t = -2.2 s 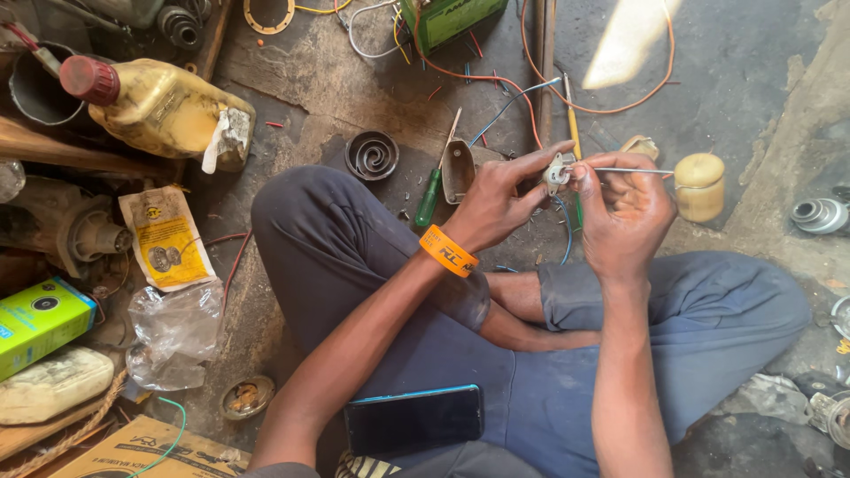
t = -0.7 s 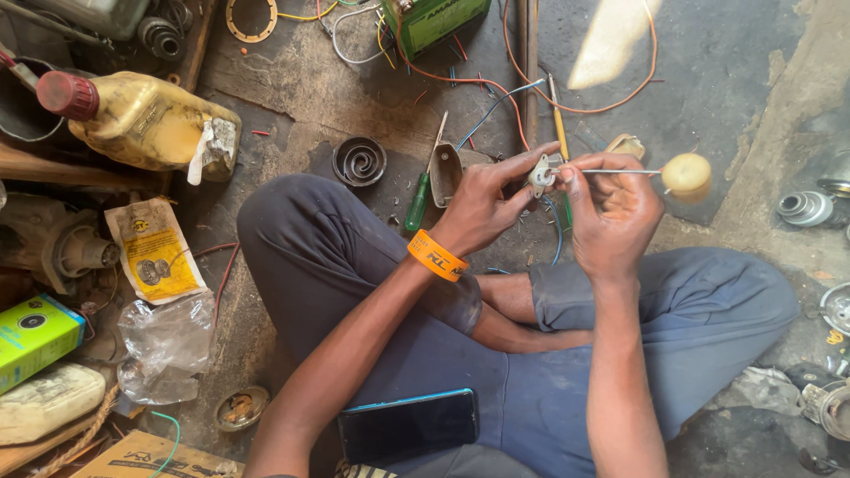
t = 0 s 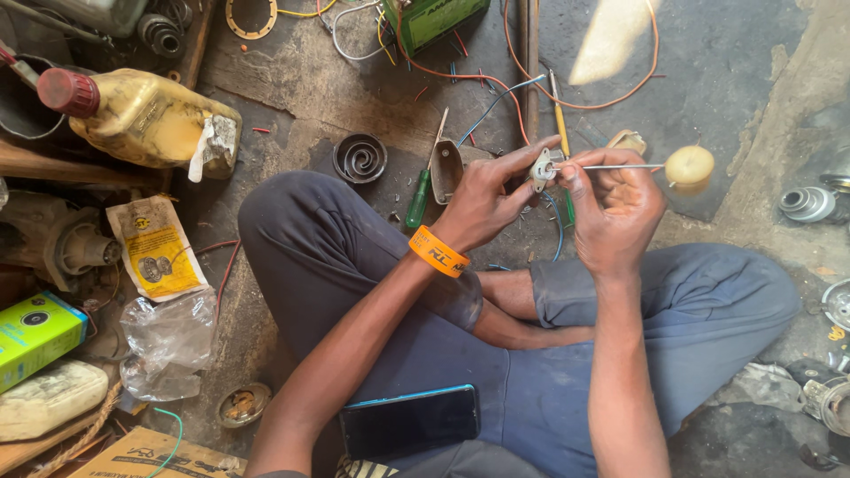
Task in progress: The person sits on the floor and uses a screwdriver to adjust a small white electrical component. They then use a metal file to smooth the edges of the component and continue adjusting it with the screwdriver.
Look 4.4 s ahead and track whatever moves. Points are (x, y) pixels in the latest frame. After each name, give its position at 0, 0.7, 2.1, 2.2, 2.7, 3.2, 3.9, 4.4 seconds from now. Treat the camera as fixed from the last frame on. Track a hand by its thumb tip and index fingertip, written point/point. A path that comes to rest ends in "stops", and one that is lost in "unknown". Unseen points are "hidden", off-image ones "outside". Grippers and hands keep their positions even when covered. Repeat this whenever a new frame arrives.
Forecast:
thin screwdriver-like rod with round tan handle: (688, 169) (702, 175) (701, 192) (695, 191) stops

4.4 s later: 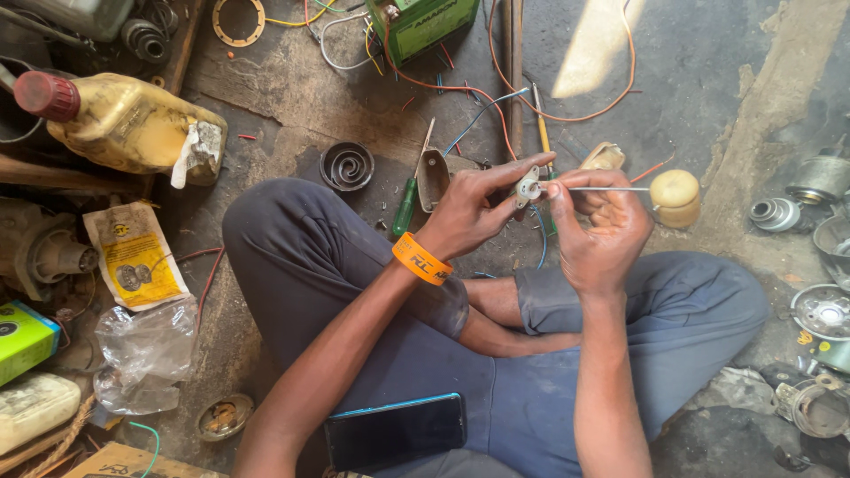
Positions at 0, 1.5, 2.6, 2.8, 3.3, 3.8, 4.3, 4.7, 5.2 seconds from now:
small white electrical component with green wire: (529, 187) (514, 202) (710, 181) (707, 190) (648, 188) (532, 217) (529, 197) (517, 180) (544, 170)
thin screwdriver-like rod with round tan handle: (675, 197) hidden (471, 223) stops
left hand: (528, 198)/(551, 149) (500, 212)/(501, 161) (316, 232)/(253, 194) (345, 253)/(246, 228) (395, 325)/(387, 292) (541, 234)/(547, 202) (525, 204)/(538, 178) (522, 186)/(525, 168) (524, 165)/(525, 156)
right hand: (555, 186)/(571, 182) (516, 209)/(512, 189) (731, 197)/(713, 181) (733, 202)/(709, 182) (672, 201)/(653, 192) (530, 233)/(526, 219) (553, 201)/(535, 190) (612, 142)/(619, 135) (601, 164)/(608, 151)

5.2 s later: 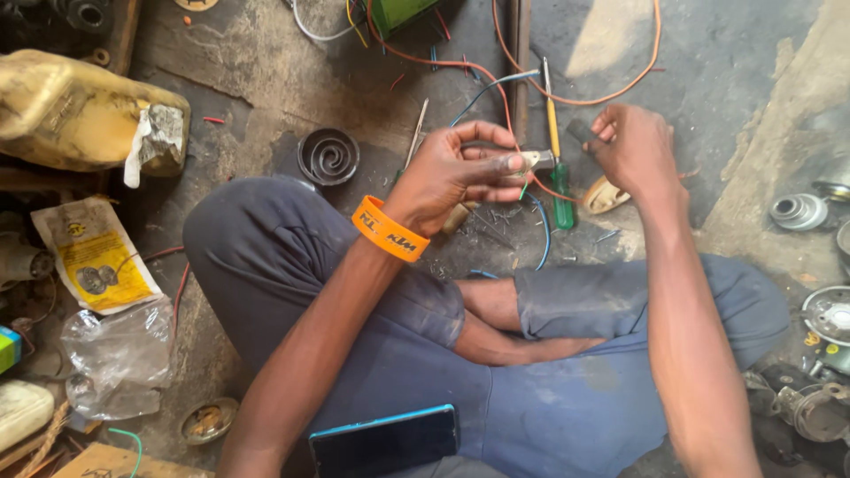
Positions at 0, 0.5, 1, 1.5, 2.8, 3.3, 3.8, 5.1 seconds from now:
small white electrical component with green wire: (535, 161) (528, 171) (532, 179) (534, 178) (537, 158) (595, 218) (541, 188) (555, 167)
flat blue-grey metal file: (584, 135) (612, 191) (548, 162) (550, 161) (558, 145) (616, 208) (558, 185) (573, 168)
left hand: (513, 155)/(514, 142) (514, 163)/(522, 156) (527, 170)/(530, 166) (530, 174)/(532, 166) (530, 153)/(535, 151) (590, 214)/(591, 210) (533, 180)/(538, 173) (551, 167)/(555, 157)
right hand: (592, 144)/(602, 130) (625, 160)/(629, 137) (552, 182)/(563, 157) (552, 177)/(563, 156) (561, 163)/(565, 147) (614, 226)/(634, 204) (562, 202)/(579, 173) (570, 183)/(589, 152)

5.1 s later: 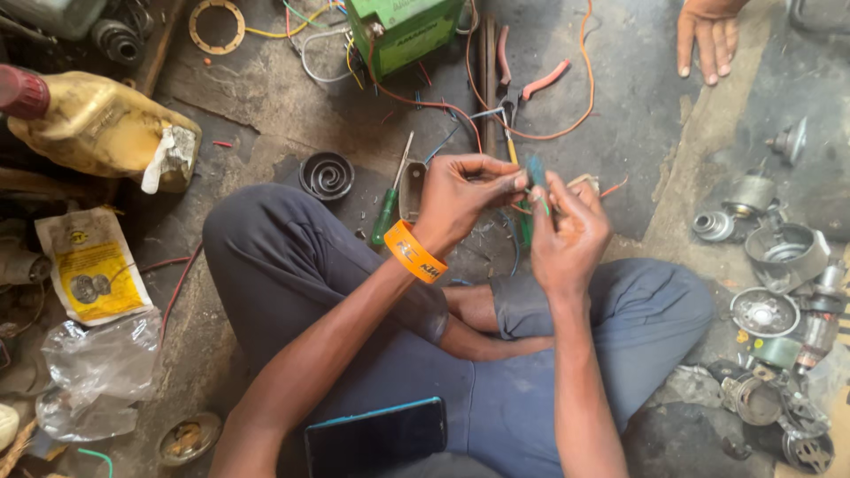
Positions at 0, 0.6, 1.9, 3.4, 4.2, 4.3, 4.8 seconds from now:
small white electrical component with green wire: (522, 181) (527, 181) (528, 185) (512, 171) (463, 150) (457, 150) (468, 145)
flat blue-grey metal file: (537, 181) (541, 167) (534, 179) hidden (467, 265) stops
left hand: (519, 180)/(521, 174) (520, 185)/(521, 177) (523, 178)/(526, 171) (499, 178)/(506, 161) (436, 152)/(467, 142) (431, 149)/(462, 139) (444, 152)/(465, 139)
right hand: (535, 192)/(548, 167) (540, 187)/(555, 162) (544, 184)/(558, 160) (487, 260)/(479, 249) (659, 290)/(738, 290) (663, 278)/(740, 279) (608, 222)/(612, 203)

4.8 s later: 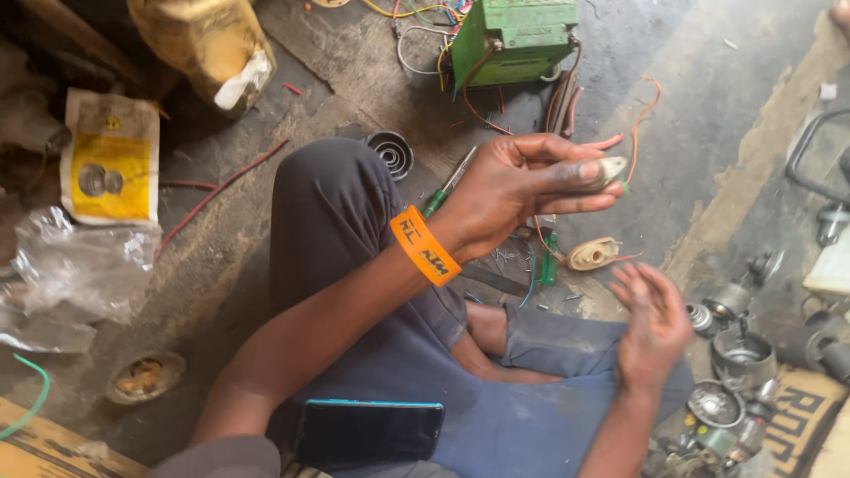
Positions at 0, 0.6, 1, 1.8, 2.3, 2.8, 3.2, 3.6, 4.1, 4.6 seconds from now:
small white electrical component with green wire: (603, 173) (600, 231) (599, 236) (616, 252) (579, 230) (504, 248) (502, 247) (500, 247) (533, 248) (568, 264)
left hand: (580, 172)/(597, 167) (594, 246)/(622, 189) (581, 258)/(608, 166) (375, 177)/(269, 125) (395, 267)/(298, 224) (399, 265)/(526, 286) (534, 391)/(537, 337) (415, 284)/(378, 214) (539, 249)/(540, 239) (557, 260)/(574, 246)
right hand: (637, 281)/(640, 266) (611, 249)/(622, 222) (607, 252)/(616, 229) (640, 260)/(628, 241) (603, 238)/(595, 222) (508, 245)/(511, 236) (504, 244)/(507, 232) (506, 246)/(506, 235) (544, 247)/(540, 238) (632, 373)/(686, 373)

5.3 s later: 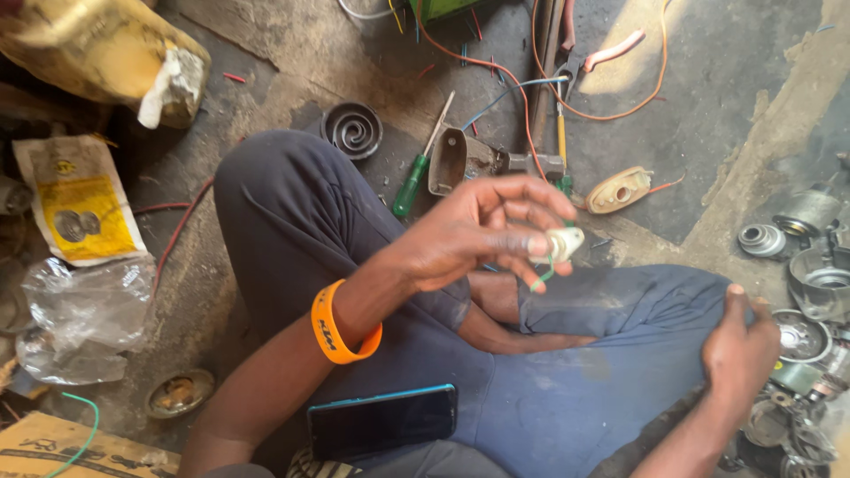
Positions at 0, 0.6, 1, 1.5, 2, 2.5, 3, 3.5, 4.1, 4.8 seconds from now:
small white electrical component with green wire: (562, 244) (538, 198) (544, 184) (613, 204) (641, 168) (623, 167) (619, 162) (606, 157) (615, 155) (624, 180)
flat blue-grey metal file: hidden hidden (627, 278) (706, 249) (773, 234) (711, 207) (691, 218) (650, 227) (682, 230) (717, 238)
left hand: (545, 243)/(571, 216) (525, 200)/(529, 171) (543, 186)/(542, 164) (618, 205)/(611, 187) (627, 185)/(636, 153) (614, 177)/(618, 158) (609, 170)/(606, 158) (595, 156)/(588, 153) (594, 149)/(586, 152) (596, 167)/(601, 167)
right hand: (737, 286)/(752, 300) (532, 259)/(535, 236) (586, 248)/(588, 238) (642, 216)/(648, 191) (668, 189)/(712, 139) (641, 181)/(677, 139) (641, 188)/(673, 145) (635, 189)/(656, 144) (659, 191)/(682, 152) (742, 215)/(745, 174)

